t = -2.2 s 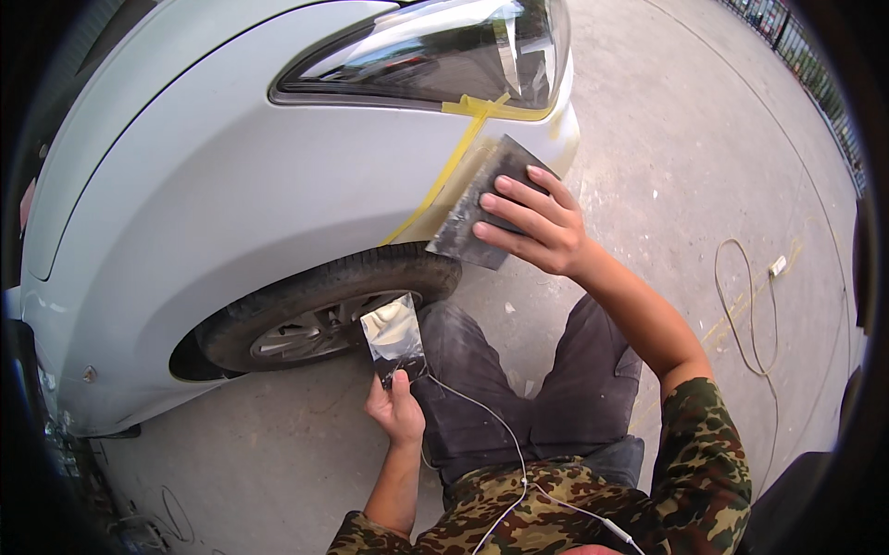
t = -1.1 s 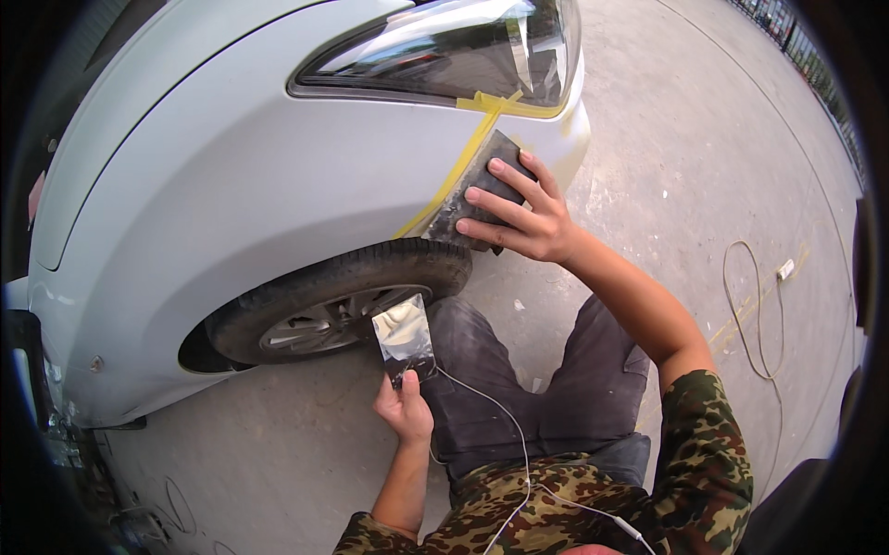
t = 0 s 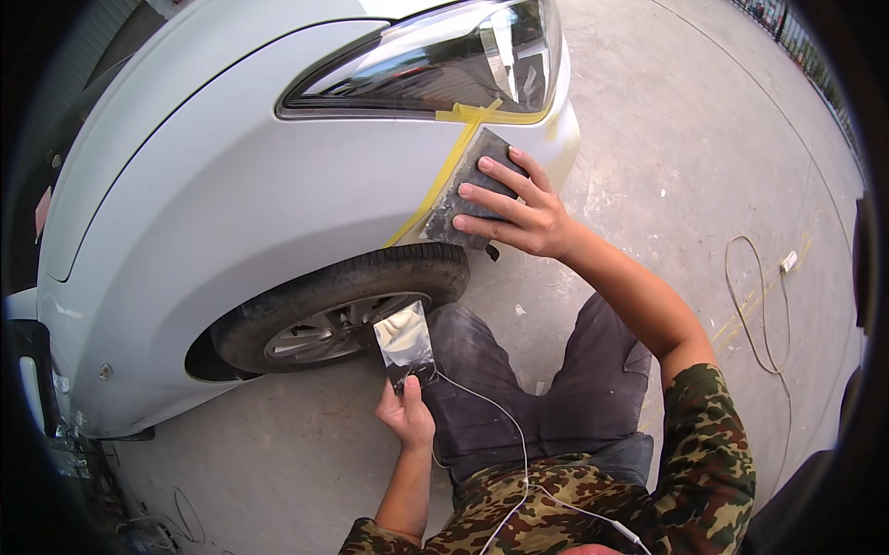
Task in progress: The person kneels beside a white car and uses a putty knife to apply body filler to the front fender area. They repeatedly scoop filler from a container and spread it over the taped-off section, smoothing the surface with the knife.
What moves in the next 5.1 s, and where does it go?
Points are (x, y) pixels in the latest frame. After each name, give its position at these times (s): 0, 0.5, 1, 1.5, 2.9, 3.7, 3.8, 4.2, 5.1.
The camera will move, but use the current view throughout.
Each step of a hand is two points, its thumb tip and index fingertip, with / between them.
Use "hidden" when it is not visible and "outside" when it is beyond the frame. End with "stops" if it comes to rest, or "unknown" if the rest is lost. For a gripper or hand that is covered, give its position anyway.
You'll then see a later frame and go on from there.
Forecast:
dark rectangular filler spreader: (468, 190) (470, 154) (492, 205) (505, 211) (566, 216) (578, 222) (582, 222) (582, 219) (574, 225)
shiny metal scraper with filler: (404, 344) (408, 314) (402, 364) (419, 372) (454, 379) (466, 377) (468, 378) (461, 392) (469, 381)
left hand: (409, 375)/(403, 356) (412, 346)/(407, 329) (407, 399)/(399, 380) (426, 408)/(417, 389) (460, 416)/(451, 395) (472, 414)/(462, 394) (475, 415)/(465, 395) (468, 428)/(459, 408) (475, 415)/(473, 399)
right hand: (486, 222)/(460, 219) (488, 190)/(462, 182) (503, 238)/(477, 233) (517, 248)/(493, 244) (572, 259)/(552, 258) (582, 253)/(564, 249) (587, 254)/(569, 250) (587, 260)/(569, 257) (580, 255)/(562, 251)

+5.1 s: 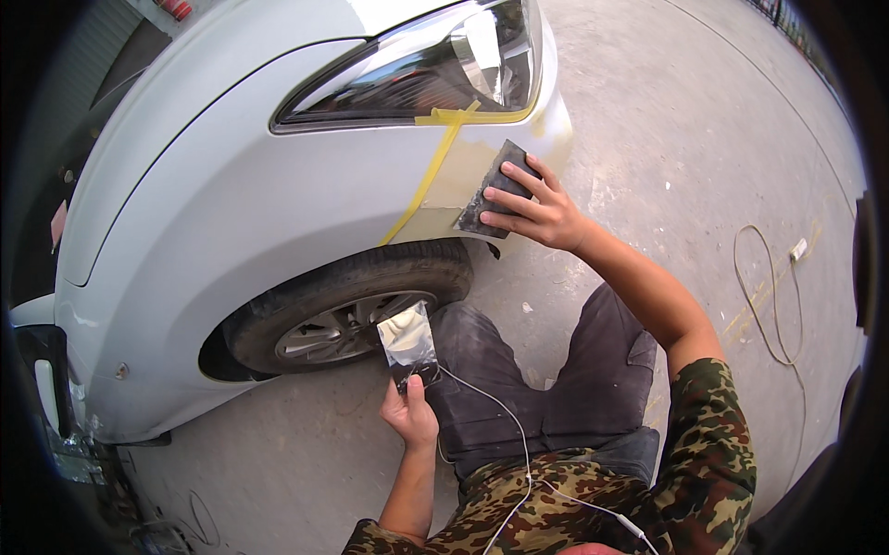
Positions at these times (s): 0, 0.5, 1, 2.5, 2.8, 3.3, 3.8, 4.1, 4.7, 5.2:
dark rectangular filler spreader: (497, 190) (534, 181) (508, 145) (508, 167) (519, 194) (439, 164) (475, 163) (507, 192) (560, 292) (392, 345)
shiny metal scraper with filler: (407, 343) (427, 333) (415, 296) (428, 310) (425, 346) (388, 328) (406, 307) (420, 350) (427, 410) (386, 367)
left hand: (412, 376)/(412, 360) (432, 368)/(426, 350) (422, 332)/(417, 315) (431, 345)/(428, 329) (428, 381)/(424, 362) (391, 359)/(392, 345) (408, 339)/(403, 323) (423, 386)/(420, 367) (415, 436)/(417, 412) (367, 385)/(372, 364)
right hand: (509, 220)/(485, 215) (544, 213)/(520, 205) (523, 173)/(497, 165) (520, 198)/(498, 191) (532, 230)/(506, 224) (455, 200)/(427, 195) (486, 193)/(465, 187) (523, 225)/(498, 219) (574, 312)/(563, 288) (407, 362)/(384, 338)

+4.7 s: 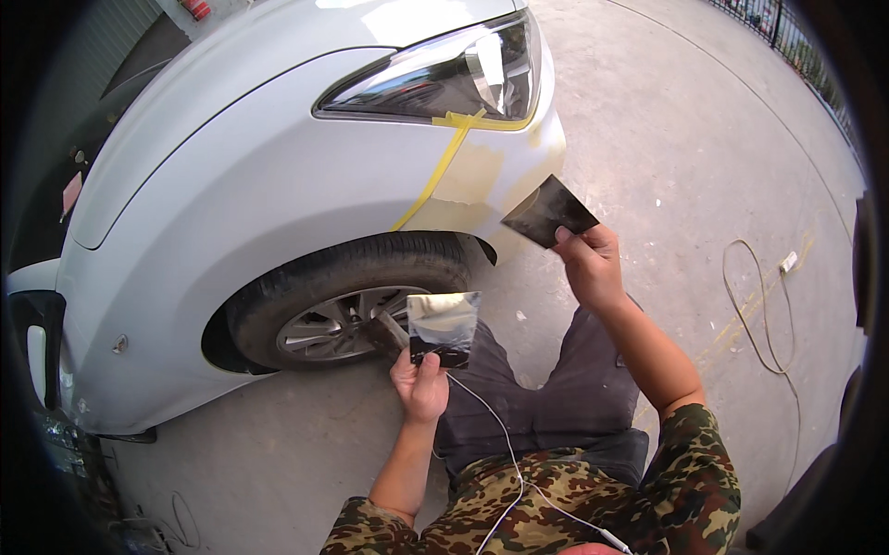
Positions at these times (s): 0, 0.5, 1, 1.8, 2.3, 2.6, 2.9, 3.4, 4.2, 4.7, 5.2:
dark rectangular filler spreader: (549, 214) (416, 261) (439, 247) (378, 195) (394, 226) (429, 199) (461, 237) (447, 247) (489, 171) (485, 145) (471, 158)
shiny metal scraper with filler: (442, 329) (401, 305) (367, 311) (348, 296) (345, 321) (367, 296) (401, 326) (418, 289) (429, 283) (434, 278) (429, 276)
left hand: (430, 355)/(433, 332) (383, 322)/(388, 304) (356, 333)/(357, 315) (338, 315)/(341, 302) (337, 337)/(340, 326) (356, 318)/(358, 301) (392, 345)/(395, 329) (399, 308)/(403, 293) (418, 303)/(420, 280) (424, 298)/(423, 275) (420, 296)/(419, 273)
right hand: (561, 231)/(551, 209) (428, 275)/(410, 255) (447, 269)/(422, 259) (381, 216)/(363, 211) (396, 245)/(380, 236) (431, 223)/(414, 211) (473, 256)/(456, 239) (456, 267)/(442, 249) (499, 160)/(491, 169) (493, 128)/(490, 144) (479, 144)/(476, 156)

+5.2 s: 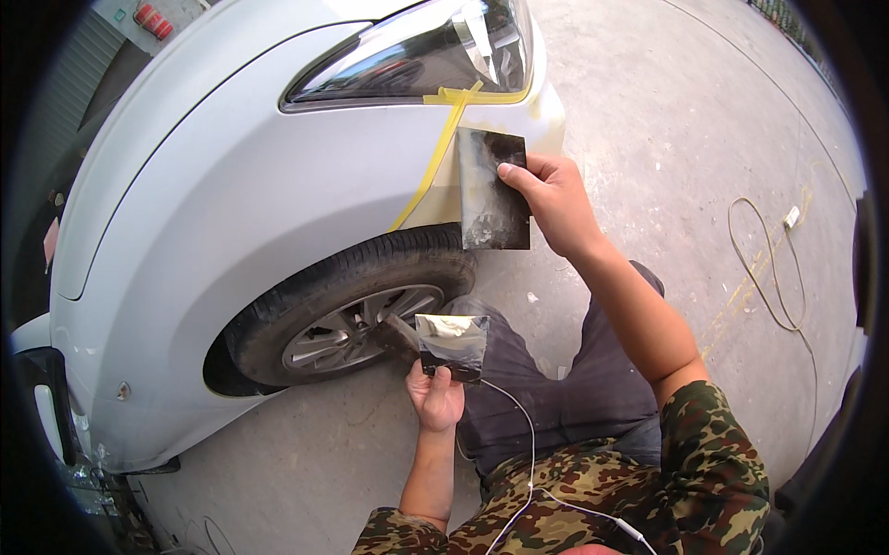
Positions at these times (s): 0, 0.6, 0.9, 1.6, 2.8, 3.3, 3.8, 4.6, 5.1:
dark rectangular filler spreader: (493, 190) (459, 247) (459, 300) (529, 306) (456, 236) (447, 207) (417, 210) (524, 322) (654, 287)
shiny metal scraper with filler: (451, 347) (436, 354) (425, 363) hidden (388, 350) (382, 344) (371, 335) (485, 340) (588, 314)
left hand: (443, 373)/(439, 345) (428, 380)/(426, 351) (419, 391)/(417, 358) unknown
right hand: (503, 171)/(499, 187) (467, 236)/(472, 248) (475, 305)/(472, 299) (544, 306)/(534, 297) (464, 227)/(463, 232) (462, 239)/(451, 220) (420, 235)/(410, 218) (566, 329)/(550, 321) (655, 254)/(631, 247)

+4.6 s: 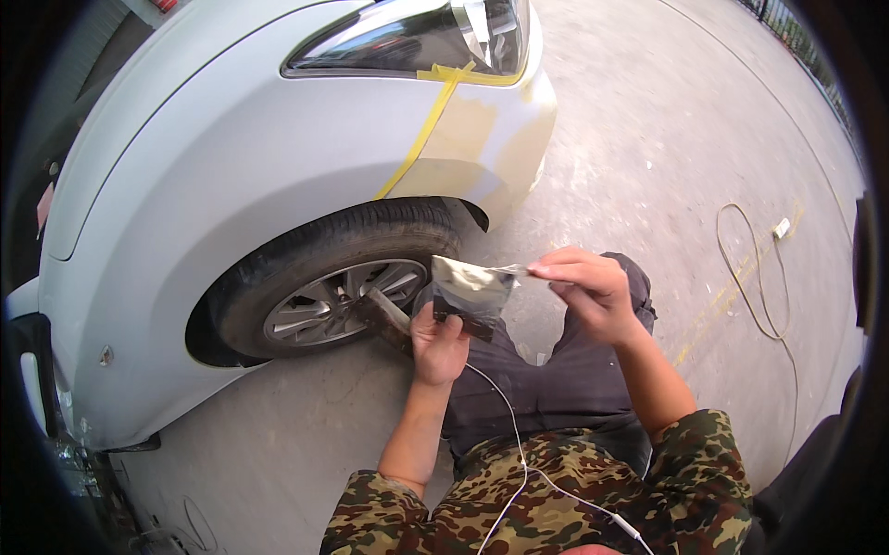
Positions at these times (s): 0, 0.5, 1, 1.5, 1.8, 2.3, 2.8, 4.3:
dark rectangular filler spreader: (511, 271) (643, 248) (657, 243) (695, 218) (708, 224) (721, 232) (706, 234) (651, 192)
shiny metal scraper with filler: (469, 294) (576, 272) (620, 256) (664, 214) (679, 214) (705, 221) (675, 227) (670, 228)
left hand: (452, 323)/(451, 295) (563, 294)/(568, 264) (606, 270)/(611, 244) (660, 231)/(659, 209) (680, 230)/(675, 206) (708, 237)/(702, 215) (675, 240)/(677, 224) (673, 244)/(672, 228)
right hand: (555, 280)/(539, 268) (643, 214)/(619, 208) (659, 221)/(644, 216) (709, 222)/(705, 214) (717, 216)/(711, 215) (727, 225)/(723, 223) (713, 225)/(707, 223) (654, 181)/(648, 182)

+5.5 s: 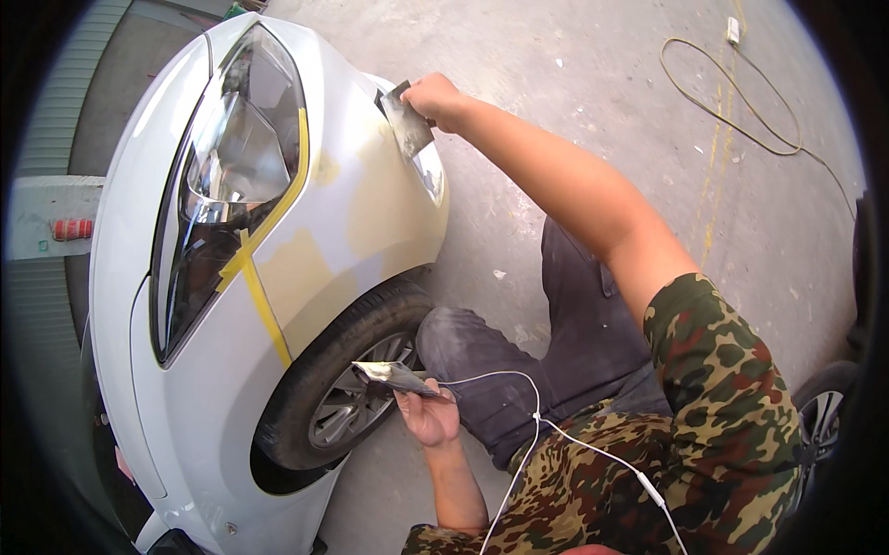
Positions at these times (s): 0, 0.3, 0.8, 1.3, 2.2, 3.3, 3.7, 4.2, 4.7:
dark rectangular filler spreader: (407, 119) (347, 142) (213, 399) (331, 299) (297, 211) (240, 338) (253, 426) (311, 223) (287, 192)
shiny metal scraper with filler: (396, 377) (341, 408) (261, 398) (270, 404) (295, 403) (275, 413) (272, 418) (276, 420) (273, 393)
left hand: (408, 396)/(395, 379) (351, 433)/(339, 410) (265, 415)/(253, 395) (277, 422)/(266, 401) (300, 423)/(294, 402) (280, 431)/(270, 407) (276, 433)/(265, 417) (282, 439)/(273, 414) (275, 409)/(271, 387)
right hand: (401, 98)/(398, 101) (339, 114)/(341, 117) (218, 406)/(214, 393) (331, 295)/(343, 290) (301, 218)/(296, 205) (245, 343)/(246, 334) (265, 432)/(250, 422) (310, 212)/(321, 211) (285, 182)/(287, 183)

